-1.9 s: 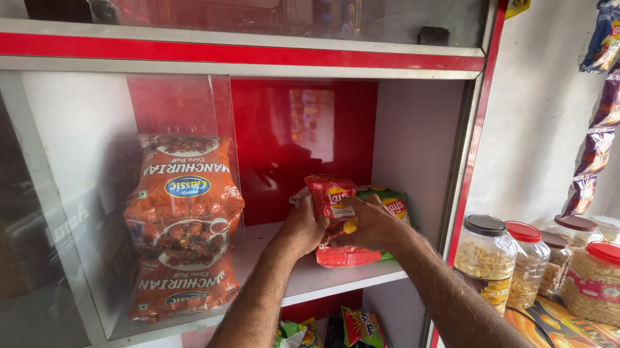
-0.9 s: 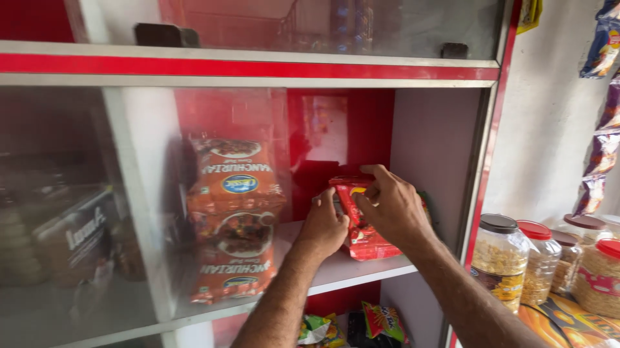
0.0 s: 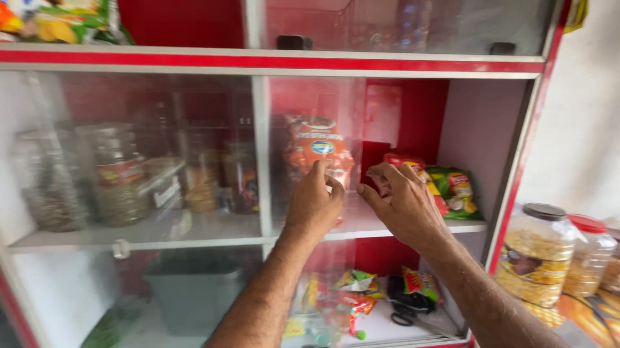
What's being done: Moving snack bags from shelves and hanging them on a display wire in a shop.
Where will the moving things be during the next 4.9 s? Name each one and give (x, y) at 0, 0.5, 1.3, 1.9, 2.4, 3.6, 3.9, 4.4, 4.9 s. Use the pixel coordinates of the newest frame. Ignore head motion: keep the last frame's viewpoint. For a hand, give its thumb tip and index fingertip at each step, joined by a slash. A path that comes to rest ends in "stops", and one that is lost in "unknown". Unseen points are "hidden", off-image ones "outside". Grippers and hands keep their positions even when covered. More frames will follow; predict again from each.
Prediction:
orange Kurkure snack packet strip: (8, 19) (8, 19) (8, 19) outside outside outside outside outside (11, 7)
left hand: (337, 182)/(332, 162) (206, 175)/(199, 152) outside outside outside outside outside outside outside
right hand: (360, 186)/(374, 168) (218, 179)/(242, 154) outside outside (8, 20)/outside outside/(12, 3) outside outside outside

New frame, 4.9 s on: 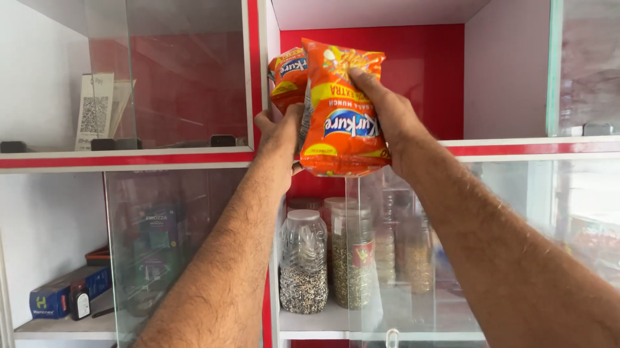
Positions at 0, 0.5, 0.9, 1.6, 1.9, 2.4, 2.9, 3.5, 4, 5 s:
orange Kurkure snack packet strip: (334, 108) (348, 112) (356, 98) (354, 192) (361, 258) (435, 345) outside outside outside hidden
left hand: (297, 104)/(268, 114) (302, 106)/(319, 129) (300, 79)/(330, 84) (345, 162)/(309, 166) (366, 265)/(349, 244) outside/(427, 306) outside outside outside unknown
right hand: (357, 70)/(348, 98) (386, 93)/(348, 114) (429, 52)/(359, 83) (384, 157)/(365, 168) (425, 190)/(378, 215) (494, 296)/(443, 297) outside outside outside unknown

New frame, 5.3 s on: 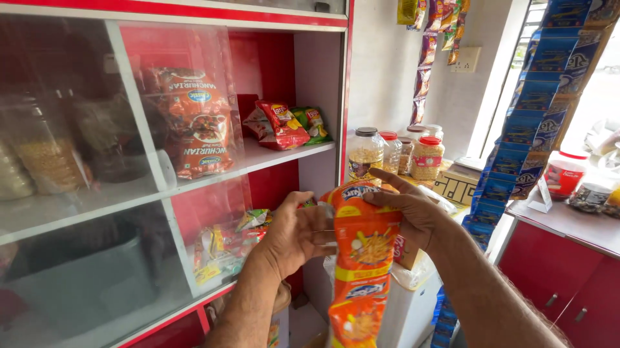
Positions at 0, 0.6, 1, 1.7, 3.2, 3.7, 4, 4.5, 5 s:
orange Kurkure snack packet strip: (362, 263) (377, 251) (386, 251) (371, 292) (322, 277) (329, 261) (346, 249) (373, 237) (400, 215)
left hand: (305, 192)/(323, 219) (365, 186)/(357, 184) (374, 193)/(363, 187) (334, 225)/(322, 239) (304, 222)/(301, 212) (300, 204)/(334, 216) (335, 217)/(317, 191) (347, 186)/(346, 185) (391, 174)/(381, 168)
right hand: (369, 193)/(366, 170) (399, 180)/(383, 198) (403, 187)/(385, 208) (348, 266)/(356, 254) (324, 208)/(344, 217) (327, 226)/(338, 178) (367, 204)/(387, 196) (380, 213)/(399, 172) (402, 172)/(427, 140)

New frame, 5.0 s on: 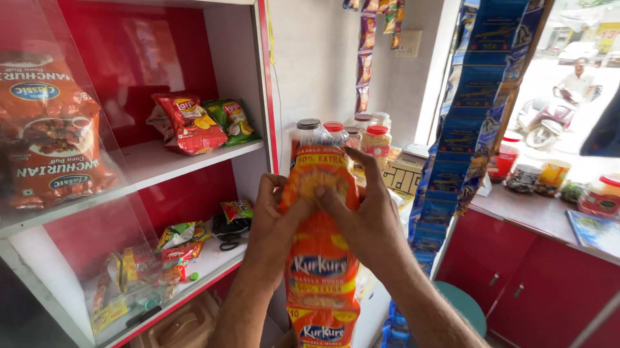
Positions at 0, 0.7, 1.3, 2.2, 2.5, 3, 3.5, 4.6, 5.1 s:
orange Kurkure snack packet strip: (321, 251) (312, 200) (313, 184) (357, 200) (384, 212) (489, 236) (583, 225) (546, 136) (541, 106)
left hand: (306, 197)/(299, 186) (298, 150)/(300, 144) (283, 133)/(241, 113) (336, 147)/(281, 135) (359, 153)/(302, 142) (476, 184)/(428, 179) (581, 174)/(529, 162) (531, 84)/(517, 59) (534, 41)/(525, 16)
right hand: (319, 195)/(353, 147) (312, 158)/(330, 123) (313, 133)/(302, 113) (342, 155)/(316, 132) (372, 163)/(340, 136) (475, 188)/(436, 167) (566, 178)/(526, 155) (542, 80)/(519, 65) (543, 67)/(537, 32)

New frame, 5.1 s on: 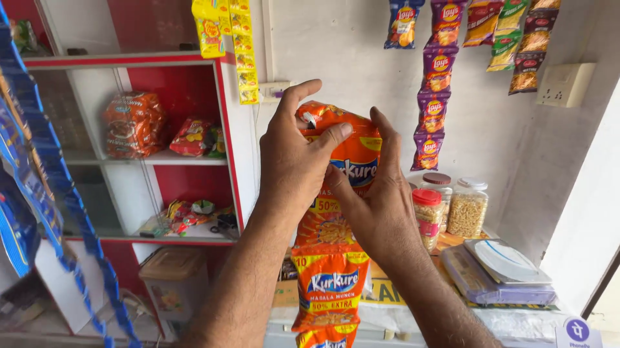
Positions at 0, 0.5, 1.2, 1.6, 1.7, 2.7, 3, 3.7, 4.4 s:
orange Kurkure snack packet strip: (335, 237) (324, 198) (306, 139) (317, 110) (319, 102) (333, 4) outside outside outside
left hand: (348, 127)/(318, 88) (340, 96)/(312, 72) (303, 77)/(304, 85) (310, 57)/(310, 64) (314, 54)/(313, 60) outside outside outside outside
right hand: (329, 170)/(378, 112) (329, 138)/(365, 92) (306, 99)/(339, 58) (315, 74)/(345, 38) (318, 69)/(346, 37) (331, 8)/outside outside outside outside

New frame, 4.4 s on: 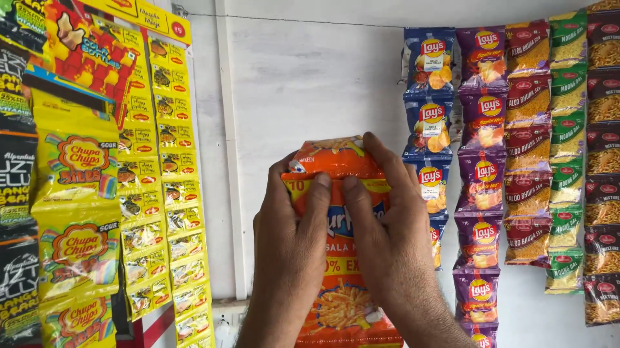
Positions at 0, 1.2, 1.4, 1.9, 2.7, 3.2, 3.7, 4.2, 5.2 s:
orange Kurkure snack packet strip: (341, 251) (314, 236) (304, 228) (313, 218) (335, 152) (338, 140) (329, 64) (321, 68) (336, 84)
left hand: (322, 173)/(310, 155) (289, 156)/(277, 136) (286, 152)/(272, 132) (291, 142)/(278, 122) (320, 105)/(312, 94) (324, 95)/(318, 88) (317, 19)/(314, 7) (311, 48)/(308, 42) (321, 46)/(322, 54)
right hand: (352, 177)/(371, 139) (309, 177)/(333, 133) (306, 174)/(329, 129) (310, 162)/(334, 119) (332, 121)/(346, 94) (336, 112)/(350, 86) (333, 37)/(347, 15) (326, 65)/(335, 47) (332, 60)/(344, 65)

